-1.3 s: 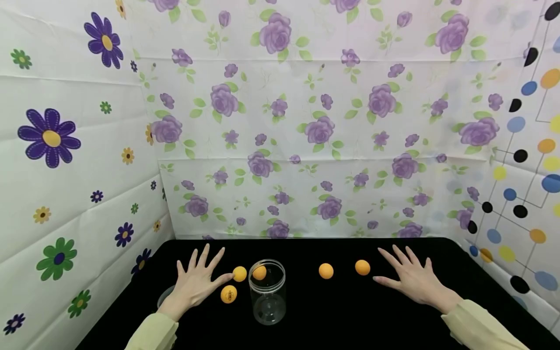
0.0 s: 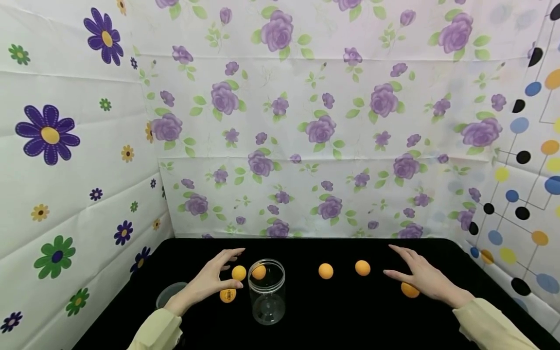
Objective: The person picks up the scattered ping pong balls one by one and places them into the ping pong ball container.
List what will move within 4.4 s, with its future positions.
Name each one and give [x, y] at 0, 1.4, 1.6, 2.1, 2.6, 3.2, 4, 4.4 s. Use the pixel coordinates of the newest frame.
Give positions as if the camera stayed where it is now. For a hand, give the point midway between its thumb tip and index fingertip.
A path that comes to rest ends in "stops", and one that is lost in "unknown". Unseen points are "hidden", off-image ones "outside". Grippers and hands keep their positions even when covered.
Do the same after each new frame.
clear plastic jar: [268, 292] [269, 292] [270, 291] [277, 291] [283, 291] [292, 292] [301, 293] [306, 294]
left hand: [242, 262] [258, 270] [259, 270] [266, 270] [272, 270] [281, 270] [291, 271] [296, 273]
right hand: [383, 256] [392, 255] [392, 257] [392, 263] [393, 269] [394, 274] [398, 280] [396, 282]

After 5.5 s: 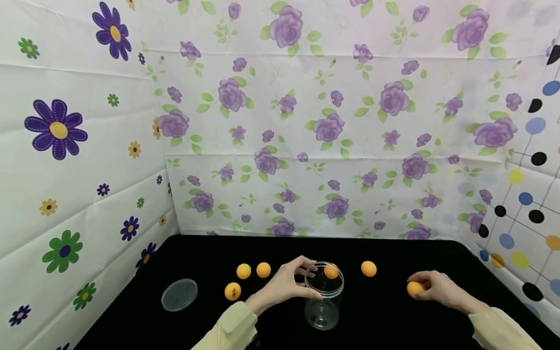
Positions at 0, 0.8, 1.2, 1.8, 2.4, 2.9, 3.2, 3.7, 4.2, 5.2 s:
orange ping pong ball: [416, 289] [406, 280] [400, 275] [386, 268] [375, 267] [366, 263] [361, 262] [355, 261] [349, 261] [337, 262]
right hand: [403, 285] [394, 275] [387, 270] [375, 264] [365, 262] [355, 260] [351, 258] [345, 257] [340, 256] [330, 258]

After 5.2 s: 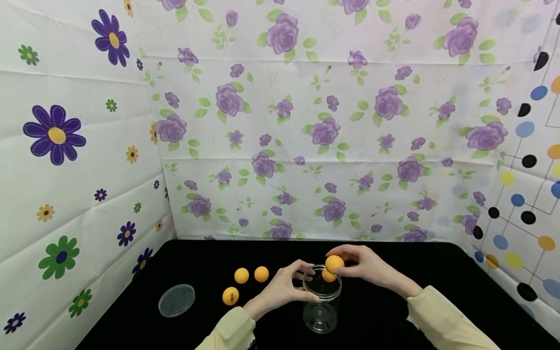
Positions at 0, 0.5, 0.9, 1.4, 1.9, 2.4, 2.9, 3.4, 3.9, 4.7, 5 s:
orange ping pong ball: [334, 264] [328, 267] [326, 269] [325, 271] [320, 310] stops
right hand: [327, 260] [321, 264] [319, 265] [317, 266] [319, 264] [321, 261] [328, 252] [336, 247] [342, 245] [353, 248] [356, 251]

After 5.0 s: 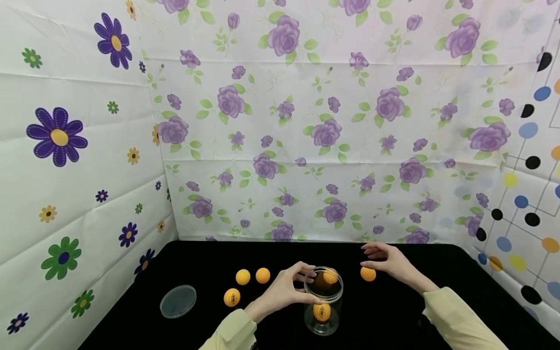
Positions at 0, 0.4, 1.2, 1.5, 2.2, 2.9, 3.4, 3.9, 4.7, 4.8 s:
right hand: [358, 252] [361, 254] [363, 260] [363, 260] [362, 261] [361, 264] [360, 265] stops

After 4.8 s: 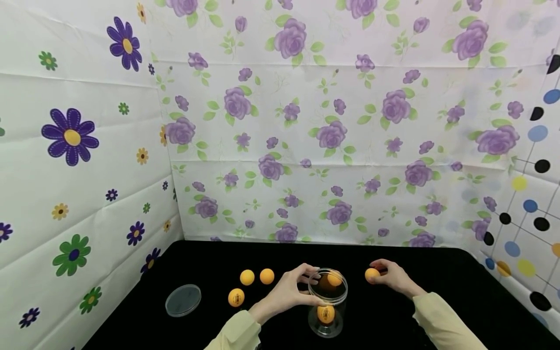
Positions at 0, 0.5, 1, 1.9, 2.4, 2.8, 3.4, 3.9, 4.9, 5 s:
orange ping pong ball: [372, 275] [372, 275] [372, 275] [369, 272] [364, 270] [357, 267] [351, 261] [345, 259] [337, 262] [337, 262]
right hand: [364, 270] [362, 272] [363, 272] [360, 268] [354, 265] [348, 262] [342, 256] [338, 253] [332, 257] [331, 257]

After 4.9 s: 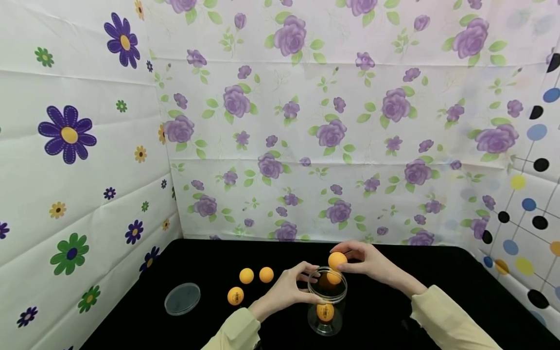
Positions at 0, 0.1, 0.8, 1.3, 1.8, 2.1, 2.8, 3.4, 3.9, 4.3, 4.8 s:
orange ping pong ball: [338, 261] [337, 261] [332, 264] [329, 316] stops
right hand: [331, 256] [330, 256] [326, 260] [327, 260] [327, 258] [329, 254] [336, 243] [336, 246] [333, 256] stops

